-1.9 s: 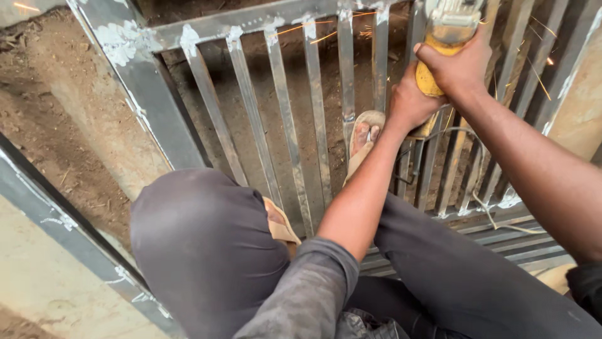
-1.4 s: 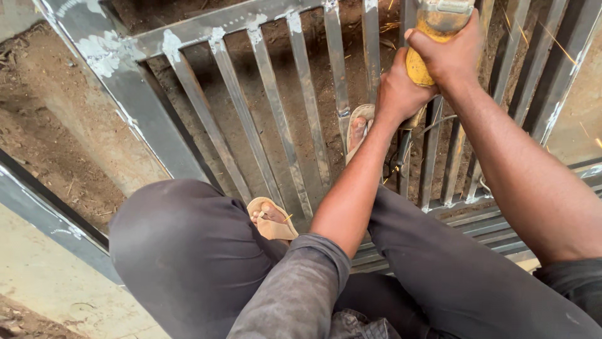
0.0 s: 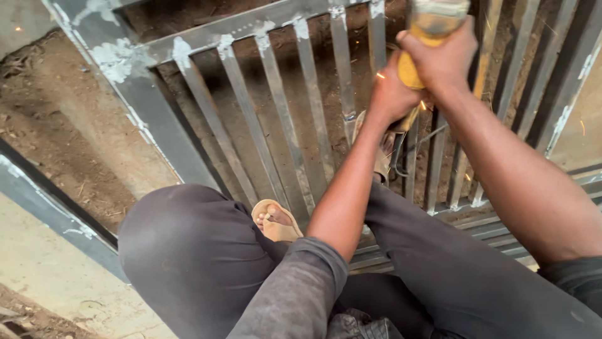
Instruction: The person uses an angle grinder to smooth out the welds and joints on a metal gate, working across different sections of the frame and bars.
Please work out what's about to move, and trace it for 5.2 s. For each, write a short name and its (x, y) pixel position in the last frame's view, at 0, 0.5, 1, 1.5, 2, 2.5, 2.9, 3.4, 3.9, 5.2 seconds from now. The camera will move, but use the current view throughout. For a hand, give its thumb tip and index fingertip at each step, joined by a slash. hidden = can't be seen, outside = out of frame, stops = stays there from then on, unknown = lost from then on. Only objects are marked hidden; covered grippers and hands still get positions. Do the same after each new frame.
yellow angle grinder: (425, 45) (432, 41) (431, 52) (413, 61) (416, 56) (416, 64) (419, 60) (420, 60) (424, 54) (435, 51)
left hand: (436, 86)/(410, 50) (443, 86)/(416, 52) (438, 100)/(412, 61) (431, 107)/(394, 86) (438, 108)/(394, 87) (441, 109)/(397, 90) (438, 108)/(397, 86) (444, 109)/(400, 90) (442, 103)/(402, 80) (446, 98)/(411, 71)
right hand: (406, 35)/(444, 14) (414, 34)/(451, 10) (407, 41)/(442, 21) (389, 54)/(399, 38) (398, 52)/(412, 40) (397, 54)/(405, 42) (398, 54)/(407, 44) (403, 47)/(412, 35) (404, 46)/(413, 33) (422, 34)/(433, 24)

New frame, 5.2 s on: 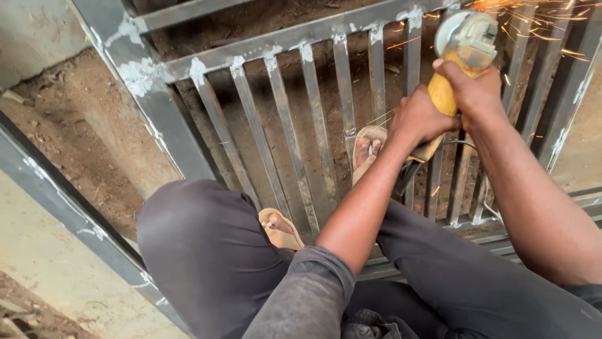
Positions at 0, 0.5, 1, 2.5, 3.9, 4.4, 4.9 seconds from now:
yellow angle grinder: (453, 75) (457, 65) (455, 64) (450, 60) (386, 163) (390, 155) (392, 153)
left hand: (463, 120)/(429, 93) (464, 112)/(436, 88) (462, 112)/(435, 89) (460, 115)/(433, 101) (423, 185)/(408, 166) (414, 178)/(411, 166) (416, 180)/(413, 167)
right hand: (441, 59)/(451, 50) (448, 53)/(460, 52) (441, 48)/(450, 39) (438, 54)/(445, 50) (378, 182)/(395, 150) (377, 181)/(398, 150) (381, 174)/(402, 148)

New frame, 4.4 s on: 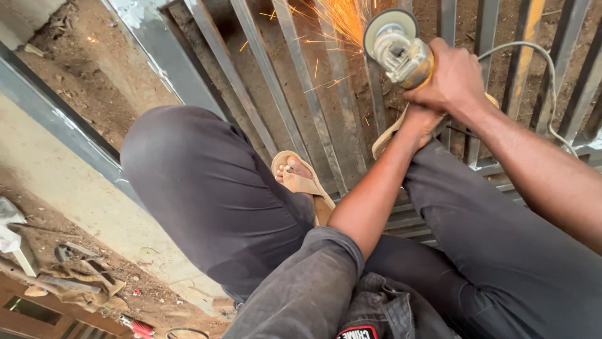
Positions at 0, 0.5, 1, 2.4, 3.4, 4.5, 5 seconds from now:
yellow angle grinder: (420, 70) (421, 67) (418, 69) (419, 72) (429, 56) (433, 38) (441, 45)
left hand: (449, 99)/(447, 87) (452, 100)/(449, 87) (455, 99)/(455, 87) (453, 100)/(455, 85) (469, 84)/(467, 75) (480, 78)/(458, 59) (477, 83)/(421, 61)
right hand: (402, 95)/(427, 56) (406, 86)/(432, 53) (405, 88)/(432, 54) (402, 86)/(433, 54) (415, 79)/(419, 22) (412, 57)/(433, 20) (420, 56)/(437, 45)

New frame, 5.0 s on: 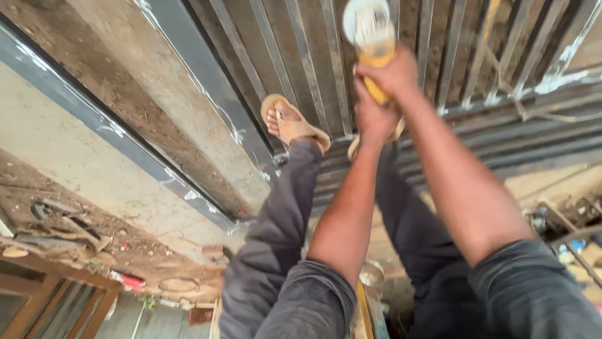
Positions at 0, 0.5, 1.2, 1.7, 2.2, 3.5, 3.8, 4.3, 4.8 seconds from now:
yellow angle grinder: (376, 57) (380, 49) (375, 48) (383, 41) (382, 45) (373, 50) (377, 53) (383, 60) (398, 48)
left hand: (403, 100)/(358, 71) (399, 91)/(354, 56) (396, 87)/(353, 54) (393, 89)/(356, 57) (397, 84)/(355, 55) (394, 91)/(352, 62) (396, 89)/(353, 60) (400, 100)/(359, 70) (413, 95)/(369, 59)
right hand: (357, 66)/(374, 51) (359, 53)/(375, 41) (354, 53)/(371, 38) (362, 42)/(369, 34) (363, 48)/(370, 34) (355, 54)/(373, 45) (358, 57)/(373, 52) (363, 63)/(378, 55) (375, 55)/(393, 39)

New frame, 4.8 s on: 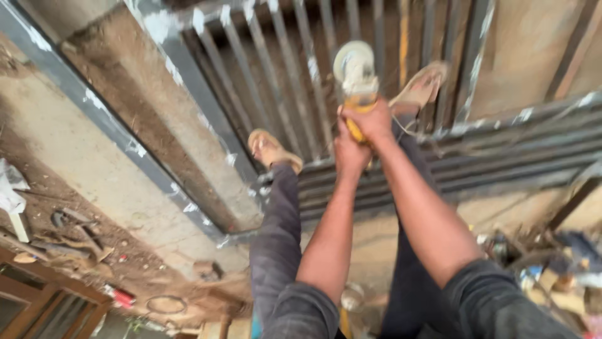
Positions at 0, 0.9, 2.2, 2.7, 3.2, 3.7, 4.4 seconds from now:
yellow angle grinder: (359, 104) (418, 13) (409, 19) (410, 15) (407, 12) (400, 20) (408, 13)
left hand: (372, 139)/(338, 110) (428, 53)/(390, 25) (431, 49)/(403, 41) (434, 42)/(406, 41) (438, 42)/(409, 39) (430, 45)/(402, 41) (433, 42)/(405, 37)
right hand: (342, 109)/(356, 96) (397, 19)/(424, 5) (392, 31)/(419, 4) (390, 29)/outside (390, 30)/(412, 4) (384, 31)/(406, 11) (388, 26)/outside

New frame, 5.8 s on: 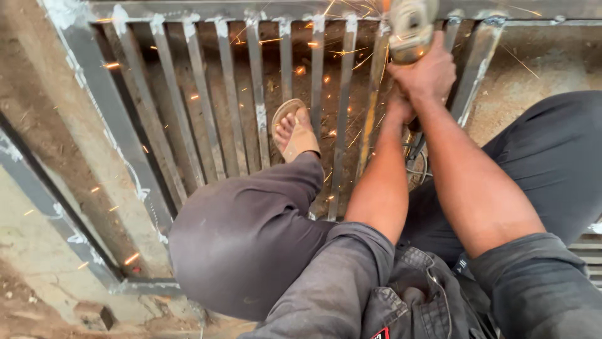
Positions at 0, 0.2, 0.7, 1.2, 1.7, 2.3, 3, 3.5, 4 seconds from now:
yellow angle grinder: (410, 49) (408, 51) (341, 62) (342, 56) (386, 56) (382, 53) (414, 59) (418, 71) (419, 64)
left hand: (428, 91)/(419, 76) (419, 87)/(411, 72) (428, 46)/(428, 30) (398, 45)/(402, 30) (403, 67)/(409, 54) (403, 66)/(410, 53) (424, 96)/(420, 75) (432, 107)/(404, 80) (436, 102)/(396, 73)
right hand: (392, 66)/(433, 40) (392, 69)/(433, 38) (330, 72)/(365, 60) (336, 81)/(372, 48) (372, 69)/(406, 44) (371, 64)/(408, 38) (398, 66)/(435, 52) (401, 78)/(433, 69) (399, 68)/(423, 57)

